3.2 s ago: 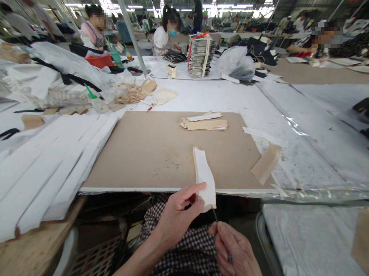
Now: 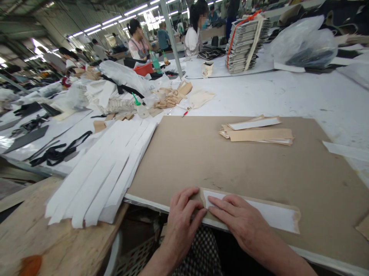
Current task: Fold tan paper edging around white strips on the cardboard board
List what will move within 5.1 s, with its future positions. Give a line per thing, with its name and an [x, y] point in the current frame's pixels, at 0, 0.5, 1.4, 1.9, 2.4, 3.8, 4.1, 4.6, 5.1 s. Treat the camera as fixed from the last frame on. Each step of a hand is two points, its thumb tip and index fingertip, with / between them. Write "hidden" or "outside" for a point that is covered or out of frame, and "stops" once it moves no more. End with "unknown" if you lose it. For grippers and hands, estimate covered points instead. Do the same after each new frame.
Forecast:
left hand: [202, 210]/[203, 210] [201, 212]/[208, 205] [199, 212]/[207, 204] [200, 213]/[208, 204] [200, 212]/[209, 205] [201, 208]/[212, 207] [203, 214]/[211, 210] [197, 208]/[209, 208] [195, 207]/[206, 201]

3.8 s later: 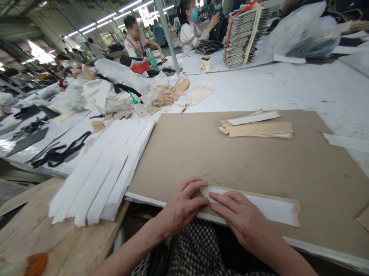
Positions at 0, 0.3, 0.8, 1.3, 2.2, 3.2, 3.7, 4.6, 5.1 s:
left hand: [200, 204]/[210, 203] [202, 210]/[210, 206] [196, 204]/[208, 204] [193, 203]/[205, 197] [194, 198]/[205, 196] [207, 205]/[210, 208] [208, 204]/[212, 206] [202, 205]/[206, 209] [198, 210]/[204, 206]

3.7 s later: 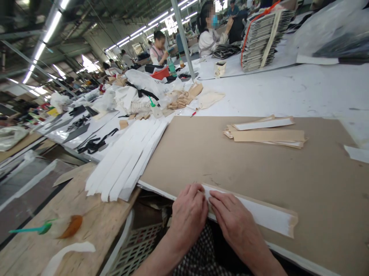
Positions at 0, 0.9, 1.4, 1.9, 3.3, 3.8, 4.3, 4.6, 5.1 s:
white strip with tan paper edging: [249, 210] [248, 211] [246, 210] [246, 210] [243, 209] stops
left hand: [203, 200]/[206, 202] [198, 199]/[201, 203] [193, 202]/[199, 200] [196, 208]/[205, 201] [193, 198]/[198, 196] [198, 188]/[200, 187] [198, 187]/[202, 186] [199, 188]/[203, 186] [196, 191]/[199, 190]
right hand: [217, 209]/[208, 201] [218, 209]/[208, 201] [217, 209]/[208, 201] [217, 208]/[208, 200] [216, 207]/[206, 197] [212, 204]/[203, 192] stops

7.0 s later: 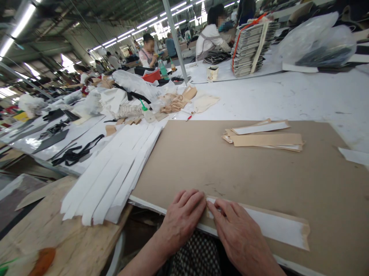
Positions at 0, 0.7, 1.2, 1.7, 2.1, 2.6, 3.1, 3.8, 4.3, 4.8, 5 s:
white strip with tan paper edging: [255, 222] [253, 221] [246, 227] [244, 230] [245, 229] [247, 232] [246, 234] [250, 231] [252, 233] stops
left hand: [203, 213]/[208, 203] [205, 210]/[207, 201] [206, 215]/[211, 188] [202, 214]/[206, 200] [200, 203]/[204, 203] [199, 203]/[203, 207] [208, 206]/[205, 209] [220, 213]/[217, 214] [229, 222]/[235, 217] [245, 234]/[247, 229] [254, 232]/[249, 231]
right hand: [220, 220]/[208, 203] [228, 213]/[227, 199] [230, 218]/[228, 216] [225, 213]/[223, 215] [223, 210]/[220, 210] [226, 213]/[217, 209] [225, 221]/[214, 208] [245, 219]/[239, 211] [265, 224]/[254, 223] [267, 237]/[256, 226] [283, 238]/[269, 227]

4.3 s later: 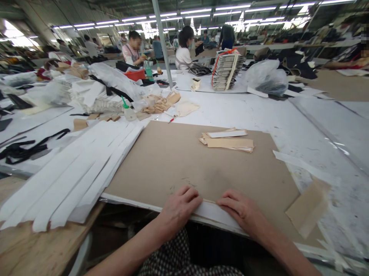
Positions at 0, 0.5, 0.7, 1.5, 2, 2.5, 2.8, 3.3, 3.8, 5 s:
white strip with tan paper edging: [214, 213] [214, 213] [216, 213] [221, 211] [219, 209] [219, 209] [219, 209] [217, 208] [217, 209] outside
left hand: [198, 207]/[203, 203] [209, 215]/[211, 212] [216, 212]/[213, 213] [240, 215]/[238, 216] [246, 212]/[248, 213] [246, 217]/[251, 215] [244, 222]/[248, 215] [246, 225]/[249, 216] [232, 225]/[233, 211] outside
right hand: [224, 206]/[217, 207] [225, 216]/[218, 208] [235, 215]/[227, 208] [253, 217]/[248, 210] [258, 234]/[250, 219] [259, 234]/[252, 219] [265, 239]/[256, 222] [260, 234]/[253, 213] [259, 233]/[254, 214] outside

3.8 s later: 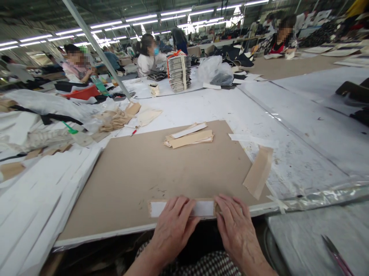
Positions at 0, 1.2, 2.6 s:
white strip with tan paper edging: [183, 209] outside outside
left hand: [199, 217]/[199, 203] outside outside
right hand: [222, 214]/[215, 199] outside outside

